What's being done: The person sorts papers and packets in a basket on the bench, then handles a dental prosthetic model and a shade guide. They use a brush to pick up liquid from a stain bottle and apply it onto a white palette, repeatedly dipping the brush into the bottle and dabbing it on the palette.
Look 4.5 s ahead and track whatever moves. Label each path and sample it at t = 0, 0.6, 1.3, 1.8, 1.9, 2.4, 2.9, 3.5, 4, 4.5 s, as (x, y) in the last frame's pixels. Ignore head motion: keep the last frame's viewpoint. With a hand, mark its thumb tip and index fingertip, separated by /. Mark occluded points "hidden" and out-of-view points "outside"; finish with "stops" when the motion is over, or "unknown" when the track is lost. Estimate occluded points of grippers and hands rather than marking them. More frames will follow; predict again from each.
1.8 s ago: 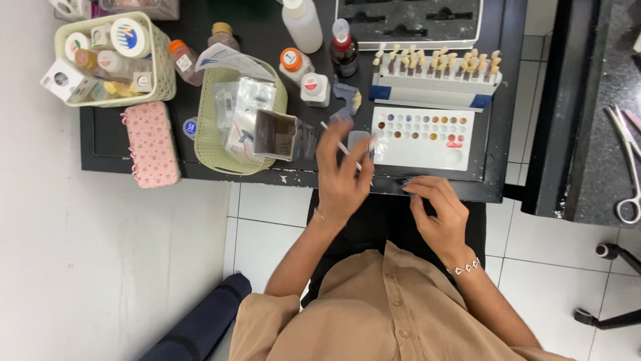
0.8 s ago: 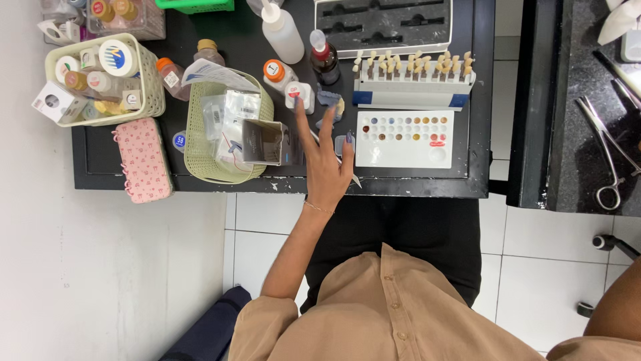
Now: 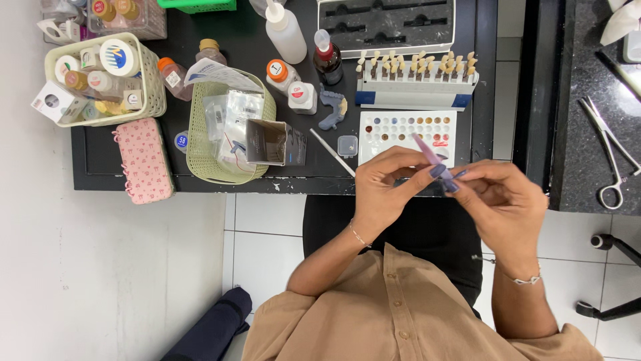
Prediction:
purple and pink spatula: (433, 160) (397, 185) (376, 177) (383, 180) (383, 180) (363, 152) (421, 157) outside outside outside
left hand: (433, 173)/(435, 159) (364, 168)/(363, 153) (365, 164)/(372, 164) (339, 159)/(350, 160) (342, 159)/(352, 160) (327, 137)/(340, 139) (395, 149)/(401, 152) outside outside outside
right hand: (457, 186)/(466, 175) (418, 206)/(423, 203) (402, 195)/(406, 189) (389, 198)/(393, 175) (393, 196)/(395, 178) (394, 171)/(389, 151) (488, 186)/(477, 157) outside outside outside

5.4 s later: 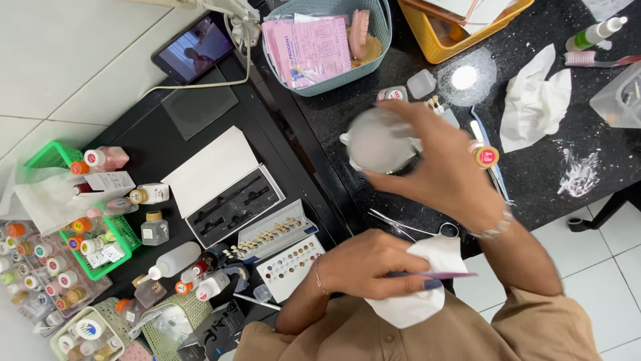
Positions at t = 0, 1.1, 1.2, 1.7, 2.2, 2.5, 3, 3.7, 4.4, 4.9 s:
purple and pink spatula: (431, 275) (401, 208) (393, 204) (332, 233) (301, 297) (260, 316) (256, 287) (275, 271) (280, 273) (295, 292)
white tissue: (421, 283) (395, 232) (392, 228) (348, 213) (320, 294) (287, 311) (291, 281) (303, 275) (307, 282) (316, 278)
translucent plastic cup: (381, 140) (341, 103) (345, 98) (353, 88) stops
left hand: (424, 285)/(418, 283) (399, 223)/(402, 222) (393, 215)/(397, 213) (327, 229)/(346, 234) (298, 299)/(319, 286) (257, 316)/(280, 306) (258, 293)/(277, 290) (274, 276)/(286, 282) (282, 278)/(292, 284) (293, 292)/(309, 289)
right hand: (374, 175)/(386, 104) (337, 132)/(351, 73) (339, 129)/(357, 67) (370, 211)/(350, 166) (325, 312)/(311, 304) (311, 330)/(289, 320) (415, 262)/(412, 256) (364, 248)/(366, 249) (398, 226)/(393, 220) (334, 286)/(327, 272)

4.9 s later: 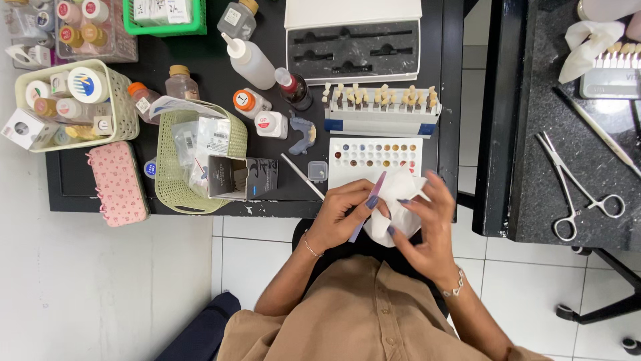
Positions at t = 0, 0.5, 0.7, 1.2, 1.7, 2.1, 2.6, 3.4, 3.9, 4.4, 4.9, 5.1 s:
purple and pink spatula: (368, 206) (364, 229) (349, 220) (386, 218) (368, 208) (393, 213) (444, 191) (543, 148) (419, 248) (425, 255) (419, 229) (424, 225)
white tissue: (394, 206) (364, 244) (360, 225) (349, 214) (338, 208) (322, 206) (343, 209) (363, 206) (372, 243) (380, 238) (354, 222) (380, 232)
left hand: (373, 203)/(382, 213) (363, 226)/(381, 237) (353, 218)/(371, 223) (374, 239)/(385, 206) (345, 202)/(342, 176) (329, 191)/(320, 178) (343, 206)/(330, 178) (360, 207)/(352, 170) (370, 218)/(365, 205) (375, 214)/(373, 205) (351, 202)/(353, 189) (365, 206)/(364, 199)
right hand: (396, 229)/(405, 208) (378, 226)/(376, 224) (381, 238)/(379, 228) (377, 232)/(376, 223) (387, 222)/(377, 222) (424, 231)/(412, 219) (601, 95)/(596, 77) (558, 182)/(559, 172) (405, 239)/(407, 237) (405, 243)/(406, 239) (424, 237)/(424, 232) (405, 245)/(404, 242)

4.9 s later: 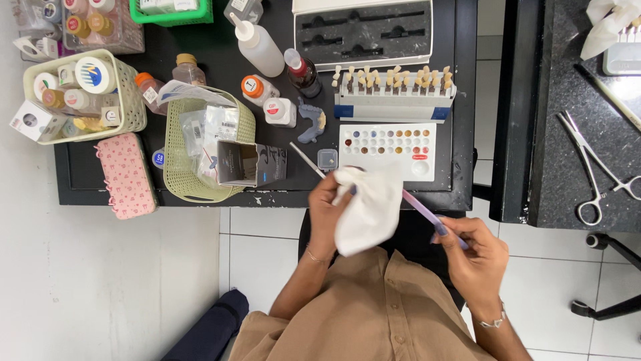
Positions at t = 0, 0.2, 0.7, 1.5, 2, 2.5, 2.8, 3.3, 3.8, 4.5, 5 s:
purple and pink spatula: (433, 218) (437, 214) (449, 204) (404, 241) (411, 224) (424, 207) (463, 187) (420, 190) (441, 199) (434, 191) (461, 204)
white tissue: (368, 208) (395, 217) (382, 216) (389, 216) (310, 179) (296, 160) (300, 171) stops
small white powder jar with red-labelled lid: (278, 111) (278, 111) (278, 111) (278, 111) (278, 111) (278, 111) (278, 111) (281, 108) (361, 181) (399, 215) (375, 211)
left hand: (362, 192)/(363, 178) (376, 195)/(375, 188) (374, 222)/(356, 209) (386, 223)/(368, 188) (327, 195)/(326, 194) (331, 185)/(319, 158) (340, 180)/(347, 165) (303, 122)/(291, 80) (364, 195)/(373, 181) (400, 212)/(406, 180) (396, 226)/(382, 192)
right hand: (438, 226)/(438, 221) (418, 235)/(416, 232) (452, 230)/(464, 211) (407, 249)/(404, 233) (424, 240)/(419, 228) (433, 228)/(432, 214) (460, 214)/(469, 195) (423, 222)/(410, 216) (391, 221)/(407, 194) (399, 229)/(413, 201) (451, 237)/(433, 212)

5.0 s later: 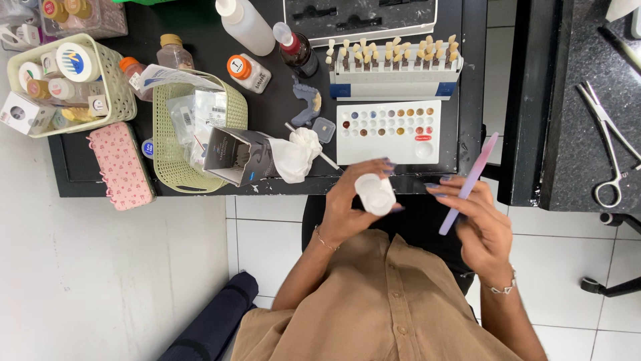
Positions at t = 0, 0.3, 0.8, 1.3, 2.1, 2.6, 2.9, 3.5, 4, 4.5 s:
purple and pink spatula: (468, 185) (477, 200) (488, 227) (456, 220) (461, 196) (470, 197) (473, 199) (464, 196) (477, 198) (457, 193)
small white powder jar with red-labelled lid: (376, 195) (376, 183) (385, 175) (390, 182) (397, 179) (395, 176) (394, 172) (395, 172) (380, 164) (380, 164)
left hand: (398, 210)/(383, 175) (401, 195)/(381, 160) (404, 180)/(381, 156) (408, 190)/(389, 164) (402, 187)/(394, 163) (405, 184)/(391, 161) (404, 180)/(389, 156) (404, 184)/(390, 157) (398, 171)/(374, 151) (398, 172)/(375, 153)
right hand: (456, 220)/(438, 194) (453, 227)/(458, 209) (496, 238)/(487, 221) (456, 219)/(454, 209) (474, 193)/(463, 195) (494, 194)/(477, 199) (501, 199)/(482, 202) (483, 194)/(467, 196) (496, 201)/(487, 197) (461, 198)/(465, 192)

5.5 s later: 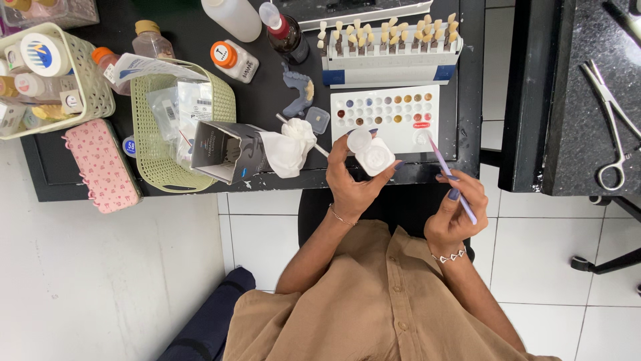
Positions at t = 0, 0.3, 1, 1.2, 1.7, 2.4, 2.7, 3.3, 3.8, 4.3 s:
purple and pink spatula: (452, 180) (452, 178) (458, 175) (457, 173) (458, 172) (460, 174) (473, 173) (419, 150) (415, 153) (410, 151)
small white powder jar with red-labelled lid: (373, 155) (368, 157) (340, 142) (284, 94) (253, 88) stops
dark glass bottle with red and clear cap: (283, 34) (283, 34) (283, 34) (283, 34) (283, 34) (277, 25) (268, 27) (306, 161) (361, 209) (353, 211)
left hand: (397, 164)/(351, 136) (390, 165)/(357, 140) (375, 140)/(340, 128) (314, 91)/(288, 77) (288, 77)/(227, 56) (288, 36)/outside (279, 37)/outside (303, 177)/(259, 144) (359, 214)/(353, 173) (349, 212)/(349, 180)
right hand: (452, 187)/(454, 179) (456, 188)/(456, 180) (463, 184)/(464, 177) (462, 183)/(463, 176) (463, 184)/(464, 177) (465, 184)/(467, 175) (478, 182)/(480, 176) (446, 169)/(445, 162) (436, 171)/(430, 162) (431, 168)/(431, 160)

